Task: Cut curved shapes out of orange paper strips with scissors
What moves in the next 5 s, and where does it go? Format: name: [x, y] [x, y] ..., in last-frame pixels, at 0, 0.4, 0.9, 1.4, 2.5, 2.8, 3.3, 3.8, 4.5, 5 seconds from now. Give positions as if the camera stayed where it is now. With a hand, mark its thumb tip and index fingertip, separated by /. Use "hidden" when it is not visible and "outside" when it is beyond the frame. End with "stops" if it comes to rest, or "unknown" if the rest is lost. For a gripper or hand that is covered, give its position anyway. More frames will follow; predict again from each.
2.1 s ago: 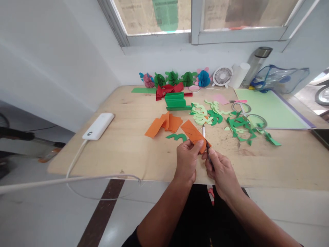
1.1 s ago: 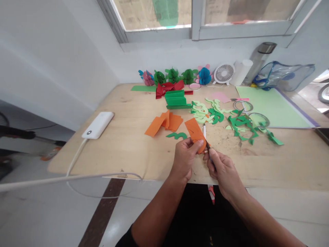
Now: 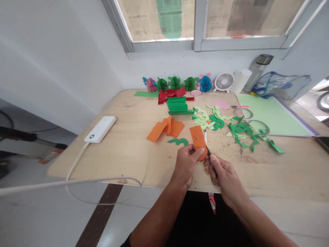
orange paper strip with drawn curves: [199, 141] [199, 143] [200, 143] [202, 143] [203, 146] [203, 145] [201, 146] [199, 144] [206, 155] [200, 149]
small black scissors (snips): [211, 160] [211, 160] [210, 160] [211, 158] [212, 158] [212, 158] [210, 156] [213, 158] [219, 148] [228, 165]
left hand: [207, 148]/[207, 153] [207, 149]/[207, 153] [207, 150]/[206, 154] [207, 149]/[207, 154] [207, 151]/[206, 154] [207, 151]/[206, 153] [206, 152]/[204, 154] [203, 149]/[202, 152] [206, 151]/[203, 156] [201, 147]/[195, 152]
right hand: [210, 154]/[206, 166] [209, 155]/[206, 166] [210, 155]/[207, 168] [211, 155]/[207, 169] [211, 156]/[209, 170] [211, 155]/[210, 169] [209, 154]/[210, 168] [213, 157]/[211, 169] [209, 152]/[215, 159] [228, 158]/[222, 167]

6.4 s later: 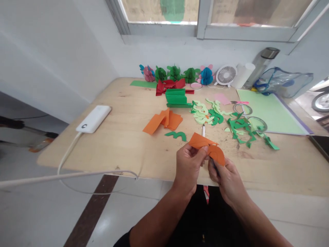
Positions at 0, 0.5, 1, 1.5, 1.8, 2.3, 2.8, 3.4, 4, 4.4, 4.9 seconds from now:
orange paper strip with drawn curves: [208, 147] [209, 145] [209, 145] [209, 146] [208, 146] [207, 147] [207, 150] [206, 151] [205, 153] [204, 155] [203, 156]
small black scissors (snips): [214, 165] [214, 163] [215, 164] [215, 164] [214, 165] [214, 166] [214, 165] [212, 158] [210, 156] stops
right hand: [212, 156]/[214, 169] [211, 156]/[214, 169] [211, 155]/[215, 168] [211, 155]/[215, 168] [210, 156]/[213, 169] [210, 156]/[216, 172] [209, 157]/[209, 167] [210, 157]/[211, 169] [209, 157]/[207, 168] [210, 156]/[206, 168] [210, 156]/[209, 170]

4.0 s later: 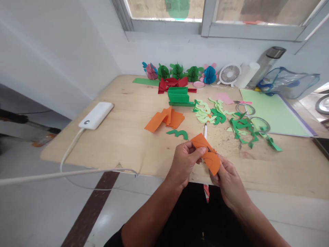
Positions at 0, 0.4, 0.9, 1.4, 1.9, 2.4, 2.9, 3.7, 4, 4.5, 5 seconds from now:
orange paper strip with drawn curves: [207, 152] [206, 154] [205, 155] [204, 155] [203, 155] [203, 156] [203, 157] stops
right hand: [211, 157]/[209, 167] [212, 155]/[207, 168] [212, 155]/[211, 169] [211, 155]/[214, 171] stops

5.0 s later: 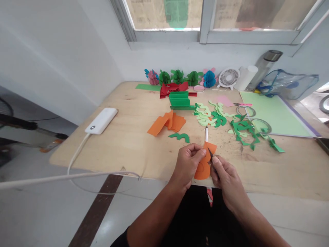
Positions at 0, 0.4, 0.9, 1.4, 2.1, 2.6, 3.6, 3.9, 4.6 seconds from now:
orange paper strip with drawn curves: [205, 161] [206, 161] [206, 162] [204, 163] [204, 165] [205, 166] [205, 166] [207, 159] [204, 147]
small black scissors (snips): [212, 161] [213, 159] [212, 158] [212, 158] [212, 159] [213, 159] [213, 157] [219, 156] [223, 152]
left hand: [209, 150]/[205, 154] [209, 151]/[205, 156] [209, 149]/[206, 154] [209, 149]/[206, 154] [210, 151]/[207, 156] [210, 152]/[208, 157] [210, 152]/[208, 157] [210, 145]/[208, 150] [208, 145]/[203, 147]
right hand: [213, 157]/[216, 173] [213, 157]/[215, 173] [212, 155]/[214, 171] [211, 156]/[214, 172] [213, 156]/[216, 173] [213, 155]/[217, 172] [215, 154]/[219, 171] [216, 158]/[214, 166] [211, 151]/[211, 154]

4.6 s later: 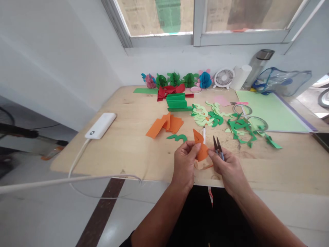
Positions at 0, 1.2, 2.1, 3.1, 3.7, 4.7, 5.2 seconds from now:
small black scissors (snips): [220, 150] [224, 156] [216, 161] stops
left hand: [204, 145]/[200, 147] [206, 147]/[205, 148] [211, 147]/[210, 149] [213, 148]/[211, 151] [213, 149]/[212, 151] [212, 153]/[212, 154] [211, 152]/[209, 153]
right hand: [208, 151]/[208, 154] [221, 151]/[214, 156] [216, 156]/[210, 166] [216, 156]/[213, 168] [216, 157]/[212, 170] [215, 157]/[217, 175] [215, 158]/[211, 170]

